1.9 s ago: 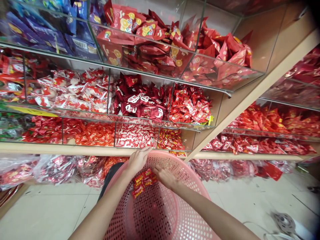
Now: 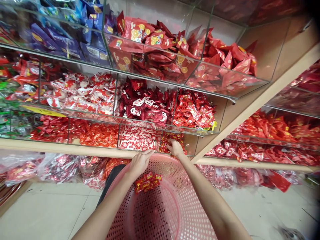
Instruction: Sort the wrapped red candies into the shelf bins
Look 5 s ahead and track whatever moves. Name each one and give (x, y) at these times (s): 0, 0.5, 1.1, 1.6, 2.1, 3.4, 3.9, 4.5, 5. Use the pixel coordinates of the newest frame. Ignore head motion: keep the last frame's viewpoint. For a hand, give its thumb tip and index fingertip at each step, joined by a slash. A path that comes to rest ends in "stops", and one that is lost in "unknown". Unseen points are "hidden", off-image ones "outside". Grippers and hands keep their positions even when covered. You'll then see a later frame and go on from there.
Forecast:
pink perforated plastic basket: (159, 205) (162, 207) (158, 213) (159, 210) (158, 208) (159, 208) (159, 209) (159, 208) (158, 206)
small red and gold wrapped candy: hidden (174, 147) (148, 178) (147, 178) (151, 171) hidden hidden hidden hidden
right hand: (169, 145)/(167, 142) (176, 147)/(176, 144) (151, 176)/(152, 175) (143, 180)/(144, 178) (152, 166)/(151, 167) (160, 174)/(163, 175) (158, 175)/(155, 174) (154, 180)/(156, 176) (163, 162)/(163, 164)

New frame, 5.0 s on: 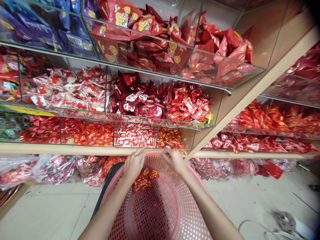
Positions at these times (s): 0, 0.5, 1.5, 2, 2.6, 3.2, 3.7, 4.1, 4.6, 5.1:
small red and gold wrapped candy: hidden hidden (169, 145) (148, 173) hidden hidden hidden hidden hidden hidden
small red and gold wrapped candy: hidden hidden hidden hidden hidden (169, 143) (162, 163) (151, 179) (149, 176) hidden
right hand: (161, 157)/(161, 159) (170, 140)/(171, 138) (168, 144)/(169, 144) (148, 172)/(149, 172) (166, 142)/(164, 141) (168, 143)/(169, 141) (161, 155)/(160, 154) (150, 179)/(152, 176) (147, 174)/(153, 173) (167, 142)/(168, 141)

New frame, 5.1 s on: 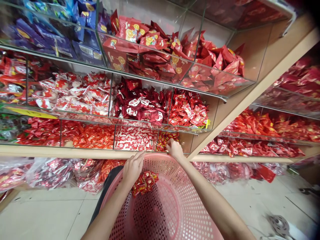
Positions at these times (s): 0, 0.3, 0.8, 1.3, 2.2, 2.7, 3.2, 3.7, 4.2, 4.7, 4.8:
small red and gold wrapped candy: hidden hidden (169, 146) (157, 161) (144, 170) hidden hidden hidden hidden hidden hidden
small red and gold wrapped candy: hidden hidden hidden hidden hidden hidden (166, 142) (160, 157) (155, 168) (154, 175) (154, 175)
right hand: (166, 145)/(167, 145) (165, 150)/(168, 147) (171, 144)/(171, 144) (159, 163)/(159, 162) (144, 170)/(144, 171) (157, 144)/(161, 144) (165, 143)/(166, 141) (163, 157)/(162, 155) (154, 170)/(155, 168) (153, 172)/(156, 171) (153, 172)/(155, 172)

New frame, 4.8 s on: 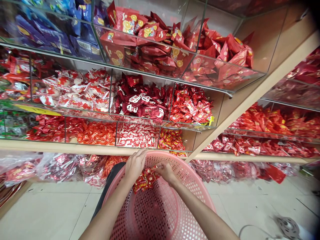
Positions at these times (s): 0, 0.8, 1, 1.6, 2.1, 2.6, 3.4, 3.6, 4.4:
small red and gold wrapped candy: hidden hidden hidden (170, 140) (153, 175) (148, 176) hidden hidden hidden
small red and gold wrapped candy: hidden hidden hidden hidden hidden hidden hidden (161, 141) (162, 150)
right hand: (154, 168)/(157, 168) (164, 142)/(167, 142) (163, 146)/(165, 143) (168, 142)/(172, 142) (150, 179)/(153, 179) (149, 178)/(154, 178) (160, 142)/(160, 142) (159, 143)/(160, 144) (165, 148)/(165, 150)

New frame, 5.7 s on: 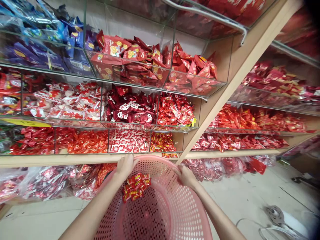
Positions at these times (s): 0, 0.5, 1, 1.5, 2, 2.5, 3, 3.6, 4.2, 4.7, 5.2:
pink perforated plastic basket: (151, 205) (145, 200) (143, 199) (144, 201) (144, 203) (143, 204) (144, 205) (146, 203) (145, 201) (146, 202) (146, 205)
small red and gold wrapped candy: hidden hidden hidden hidden (155, 153) (148, 174) (146, 178) hidden hidden hidden hidden
small red and gold wrapped candy: hidden hidden hidden hidden hidden hidden hidden hidden hidden (162, 140) (144, 171)
left hand: (138, 159)/(133, 160) (142, 157)/(136, 156) (141, 159)/(136, 156) (142, 159)/(136, 156) stops
right hand: (174, 168)/(177, 172) (173, 171)/(175, 177) (159, 151)/(158, 150) (160, 151)/(158, 151) (158, 151)/(158, 150) (146, 174)/(151, 175) (146, 173)/(150, 176) (162, 148)/(163, 151) (159, 146)/(159, 140) (162, 139)/(161, 139) (143, 168)/(146, 167)

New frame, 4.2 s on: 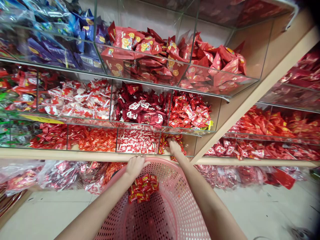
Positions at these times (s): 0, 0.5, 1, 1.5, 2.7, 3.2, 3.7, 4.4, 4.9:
small red and gold wrapped candy: hidden (171, 141) (152, 174) (144, 176) hidden hidden hidden hidden hidden
small red and gold wrapped candy: hidden hidden hidden hidden (170, 150) (155, 175) (154, 182) (153, 183) (161, 191)
right hand: (168, 147)/(167, 141) (171, 140)/(170, 140) (151, 171)/(153, 170) (144, 176)/(144, 174) (167, 151)/(171, 152) (155, 177)/(155, 177) (156, 185)/(159, 184) (151, 185)/(155, 184) (157, 166)/(161, 170)

